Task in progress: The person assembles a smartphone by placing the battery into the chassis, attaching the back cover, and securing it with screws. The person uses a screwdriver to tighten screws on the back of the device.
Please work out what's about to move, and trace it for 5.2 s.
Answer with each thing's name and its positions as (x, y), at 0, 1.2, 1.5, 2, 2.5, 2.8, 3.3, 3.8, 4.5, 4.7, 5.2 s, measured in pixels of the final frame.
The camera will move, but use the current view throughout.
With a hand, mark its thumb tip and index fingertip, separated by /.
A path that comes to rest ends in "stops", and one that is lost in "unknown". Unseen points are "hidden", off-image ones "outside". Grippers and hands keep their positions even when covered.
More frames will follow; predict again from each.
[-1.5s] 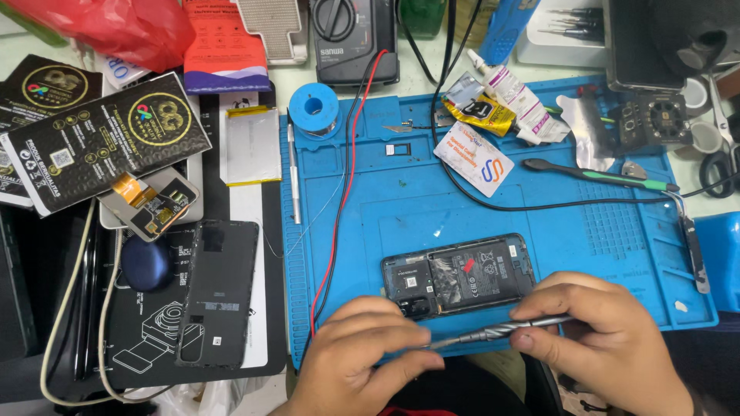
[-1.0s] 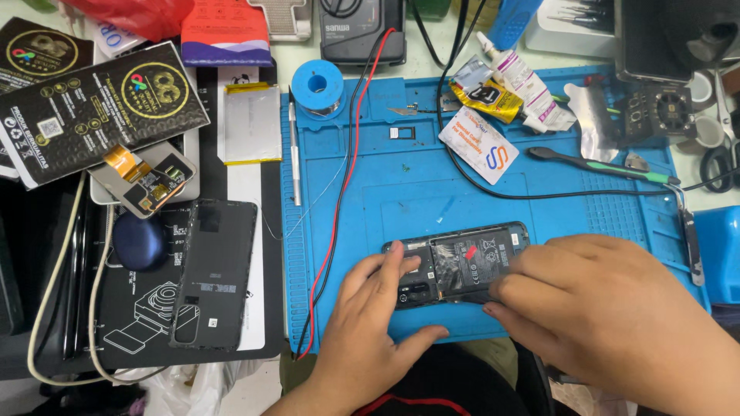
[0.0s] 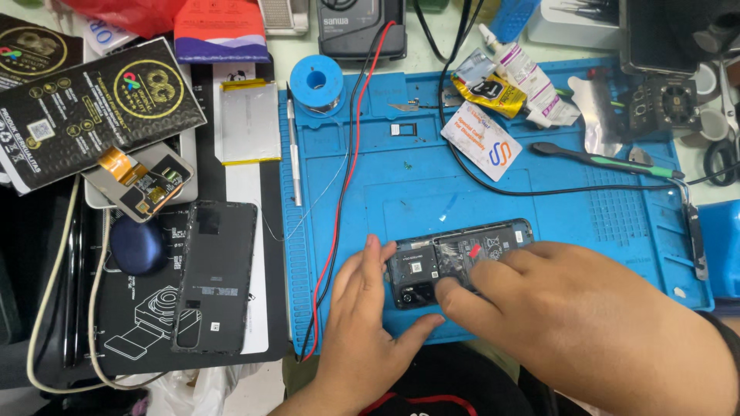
silver precision screwdriver: hidden (467, 161) (471, 172) (501, 250) (516, 255) (534, 254) (526, 269) (506, 290) (516, 238) (481, 234) (474, 231)
left hand: (436, 322)/(366, 236) (445, 320)/(366, 236) (447, 316)/(373, 234) (425, 273)/(422, 257) (445, 281)/(439, 275) (455, 278)/(449, 271) (451, 291)/(448, 283) (431, 314)/(427, 295) (448, 320)/(368, 219) (443, 311)/(369, 220) (446, 313)/(374, 222)
right hand: (511, 340)/(462, 297) (476, 177)/(470, 154) (478, 174)/(484, 170) (531, 240)/(525, 248) (542, 249)/(534, 247) (566, 251)/(556, 246) (565, 269)/(551, 261) (525, 299)/(514, 279) (536, 258)/(539, 237) (498, 247)/(501, 235) (492, 246)/(499, 230)

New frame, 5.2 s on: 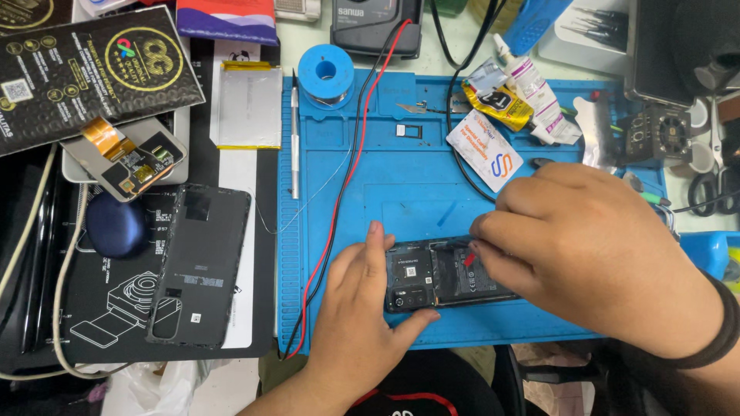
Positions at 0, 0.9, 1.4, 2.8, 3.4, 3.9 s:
silver precision screwdriver: (472, 240) (497, 276) (498, 284) (469, 242) hidden hidden
left hand: (432, 319)/(369, 222) (421, 304)/(418, 287) (422, 309)/(417, 292) (437, 317)/(380, 224) (433, 319)/(375, 225) (432, 318)/(374, 227)
right hand: (488, 257)/(497, 242) (527, 292)/(527, 263) (527, 298)/(523, 269) (484, 259)/(494, 241) (455, 265)/(471, 239) (467, 258)/(485, 241)

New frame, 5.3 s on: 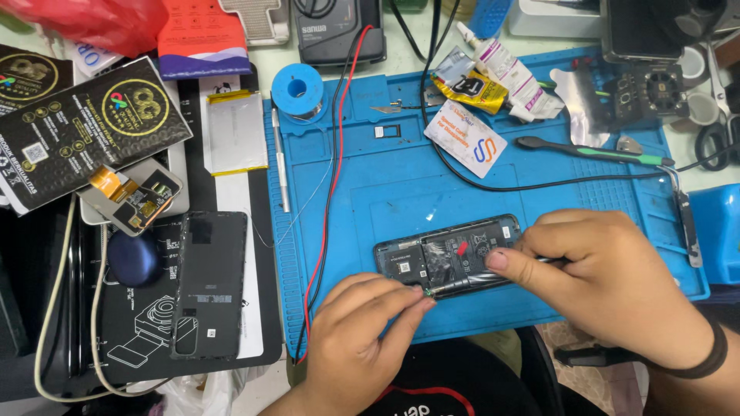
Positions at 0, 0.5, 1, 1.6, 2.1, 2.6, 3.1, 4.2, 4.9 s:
silver precision screwdriver: (486, 278) (485, 290) (479, 296) (475, 292) (469, 292) (462, 289) (491, 253) hidden hidden
left hand: (429, 306)/(416, 291) (423, 320)/(420, 298) (411, 325)/(407, 309) (397, 314)/(396, 303) (399, 309)/(395, 297) (387, 305)/(384, 295) (430, 325)/(343, 242) (433, 307)/(350, 229) (431, 307)/(349, 229)
right hand: (496, 265)/(527, 274) (501, 275)/(521, 290) (498, 282)/(509, 293) (489, 287)/(495, 287) (484, 300)/(491, 279) (478, 297)/(485, 277) (505, 270)/(512, 251) (418, 247)/(405, 224) (422, 255)/(431, 227)

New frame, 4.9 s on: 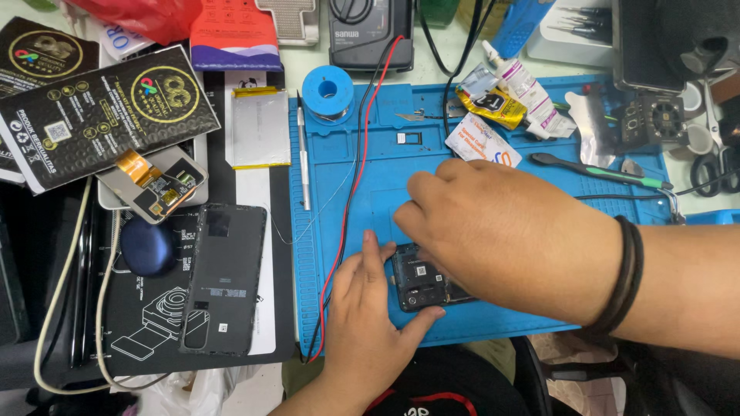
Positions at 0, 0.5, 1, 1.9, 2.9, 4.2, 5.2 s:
silver precision screwdriver: hidden hidden hidden hidden hidden (484, 288) (487, 333)
left hand: (438, 313)/(363, 231) (437, 316)/(362, 234) (438, 315)/(362, 232) (437, 316)/(357, 232) (437, 314)/(357, 231) (400, 315)/(399, 302) (420, 364)/(411, 355)
right hand: (436, 260)/(446, 233) (454, 264)/(428, 236) (423, 249)/(436, 234) (425, 272)/(403, 237) (436, 273)/(409, 245) (502, 307)/(504, 280) (505, 347)/(499, 324)

